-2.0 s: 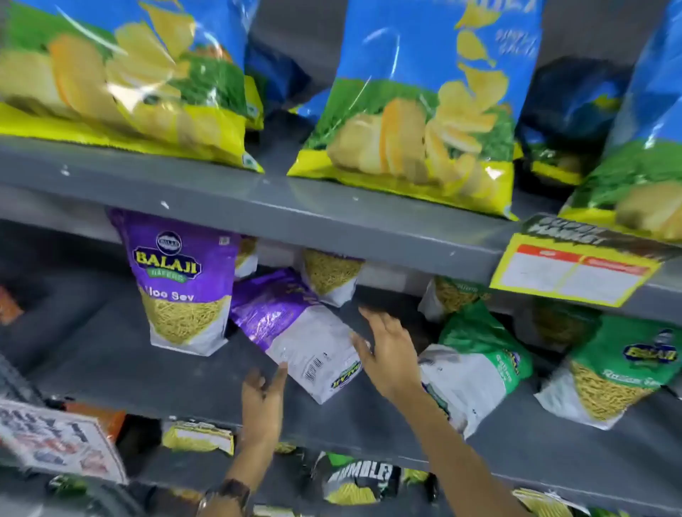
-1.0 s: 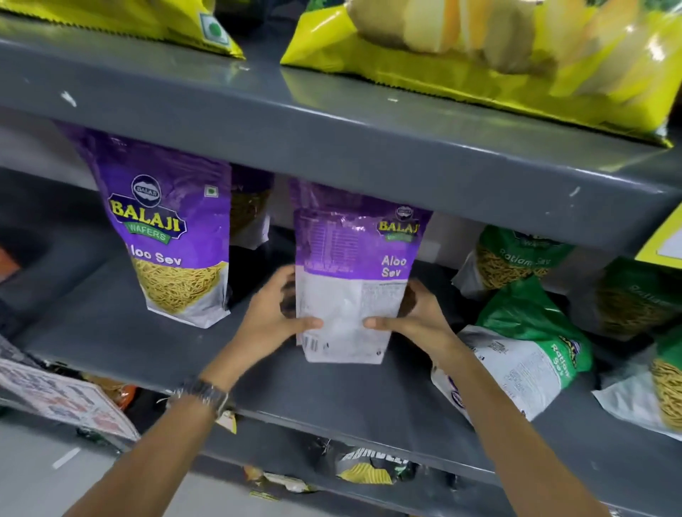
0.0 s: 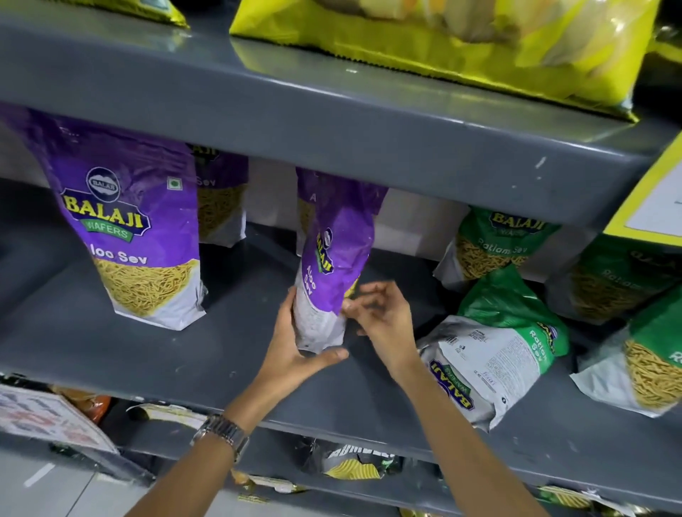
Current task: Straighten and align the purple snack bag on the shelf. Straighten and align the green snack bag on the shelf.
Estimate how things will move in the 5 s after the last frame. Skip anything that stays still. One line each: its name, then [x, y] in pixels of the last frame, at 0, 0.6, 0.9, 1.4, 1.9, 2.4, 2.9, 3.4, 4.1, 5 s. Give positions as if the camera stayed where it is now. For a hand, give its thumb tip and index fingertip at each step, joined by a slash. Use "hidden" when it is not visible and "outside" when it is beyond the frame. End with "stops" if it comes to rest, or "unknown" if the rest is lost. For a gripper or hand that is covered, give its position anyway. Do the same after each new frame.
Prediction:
purple Balaji Aloo Sev bag: [330, 261] [323, 252] [329, 256] [331, 260] [331, 260] [317, 272] stops
green Balaji Ratlami Sev bag: [496, 350] [496, 350] [496, 350] [496, 350] [496, 350] [499, 352] [509, 360] [544, 314] [564, 322] [534, 309]
left hand: [347, 354]/[307, 284] [291, 312]/[278, 281] [304, 326]/[288, 280] [300, 331]/[288, 285] [301, 334]/[276, 278] [462, 319]/[429, 300] [486, 354]/[458, 351] [495, 348]/[472, 308] [509, 363]/[494, 327] [482, 351]/[471, 306]
right hand: [338, 302]/[360, 291] [333, 310]/[374, 266] [331, 320]/[362, 285] [325, 328]/[349, 297] [330, 334]/[359, 298] [535, 352]/[566, 375] [526, 358]/[531, 365] [561, 320]/[602, 298] [549, 342]/[575, 314] [551, 353]/[564, 308]

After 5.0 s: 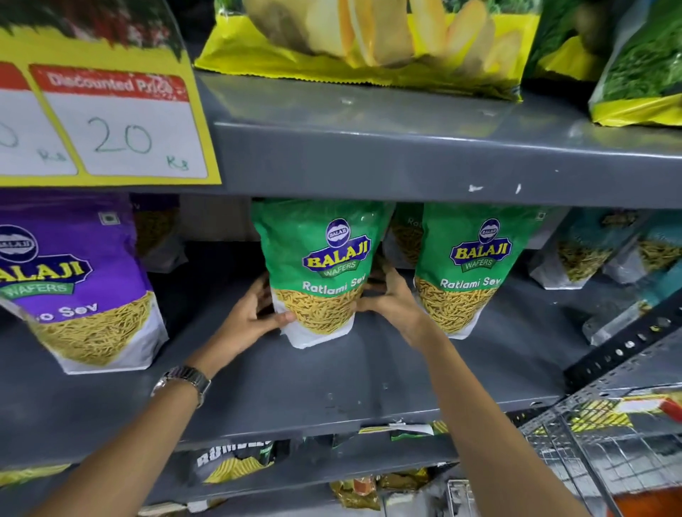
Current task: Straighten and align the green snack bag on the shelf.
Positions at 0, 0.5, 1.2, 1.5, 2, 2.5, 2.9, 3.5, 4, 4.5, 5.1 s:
green Balaji Ratlami Sev bag: [322, 269] [325, 271] [317, 264] [317, 265] [321, 260] [321, 260] [321, 260] [321, 260] [318, 263] [336, 287] [353, 319]
green Balaji Ratlami Sev bag: [471, 267] [471, 267] [471, 267] [471, 267] [458, 260] [487, 285] [498, 294] [523, 302] stops
left hand: [292, 321]/[284, 279] [313, 324]/[289, 282] [312, 322]/[290, 287] [314, 329]/[281, 283] [441, 326]/[410, 277] [474, 361]/[445, 325] [485, 376]/[456, 340] [447, 375]/[395, 321] [298, 318]/[262, 271] [307, 352]/[296, 320] [317, 385]/[307, 344]
right hand: [345, 306]/[360, 262] [348, 311]/[357, 276] [349, 312]/[357, 281] [351, 312]/[370, 278] [469, 320]/[485, 283] [494, 351]/[499, 320] [504, 361]/[510, 328] [541, 352]/[574, 327] [324, 332]/[366, 285] [353, 355]/[370, 315] [364, 384]/[385, 340]

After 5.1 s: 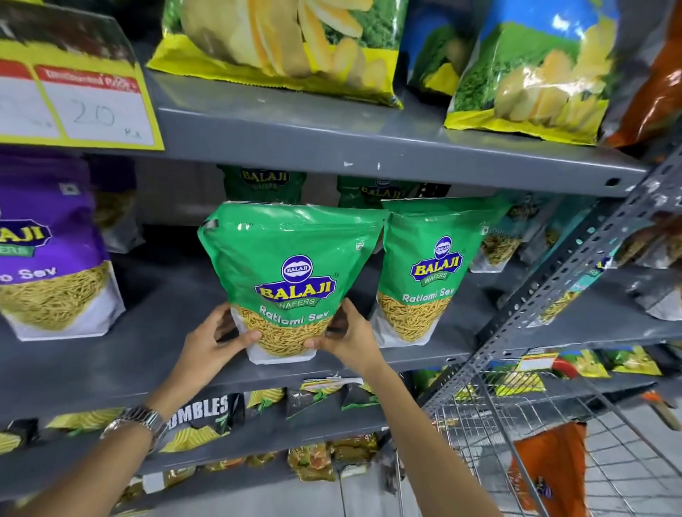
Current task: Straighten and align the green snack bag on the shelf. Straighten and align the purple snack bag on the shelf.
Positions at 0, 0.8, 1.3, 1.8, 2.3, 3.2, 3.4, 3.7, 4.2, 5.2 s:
purple Balaji Aloo Sev bag: [51, 245] [51, 245] [51, 245] [51, 245] [51, 245] [13, 229] [13, 236] outside outside outside
green Balaji Ratlami Sev bag: [429, 271] [429, 271] [429, 271] [427, 270] [418, 297] stops
left hand: [260, 339]/[253, 307] [262, 336]/[250, 302] [301, 376]/[280, 355] [403, 307]/[370, 293] [404, 329]/[369, 305] outside outside outside outside outside
right hand: [302, 341]/[321, 303] [304, 341]/[320, 309] [370, 334]/[383, 321] [440, 313]/[441, 295] [450, 322]/[463, 308] [76, 286]/[86, 257] [85, 281]/[78, 273] [70, 297]/[70, 298] [54, 327]/[66, 325] [23, 338]/[75, 312]

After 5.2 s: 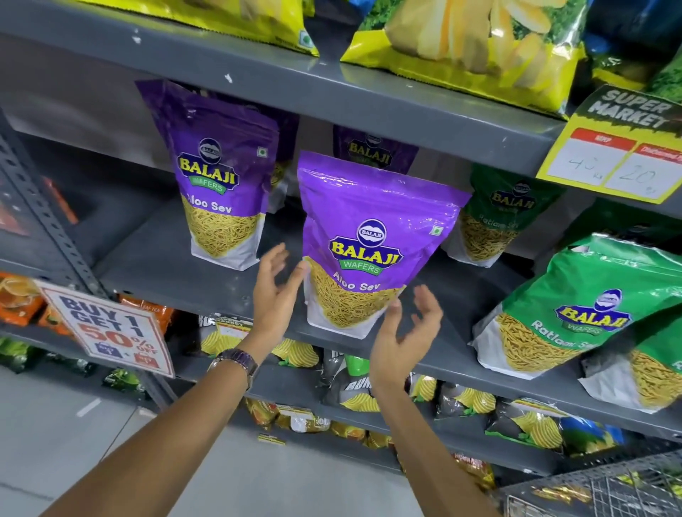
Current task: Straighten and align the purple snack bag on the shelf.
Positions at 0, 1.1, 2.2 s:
purple Balaji Aloo Sev bag: [216, 179] [207, 193] [203, 203]
left hand: [304, 262]/[289, 244] [166, 200]/[177, 202] [158, 210]/[168, 215]
right hand: [397, 298]/[416, 288] [249, 213]/[247, 209] [244, 225]/[244, 222]

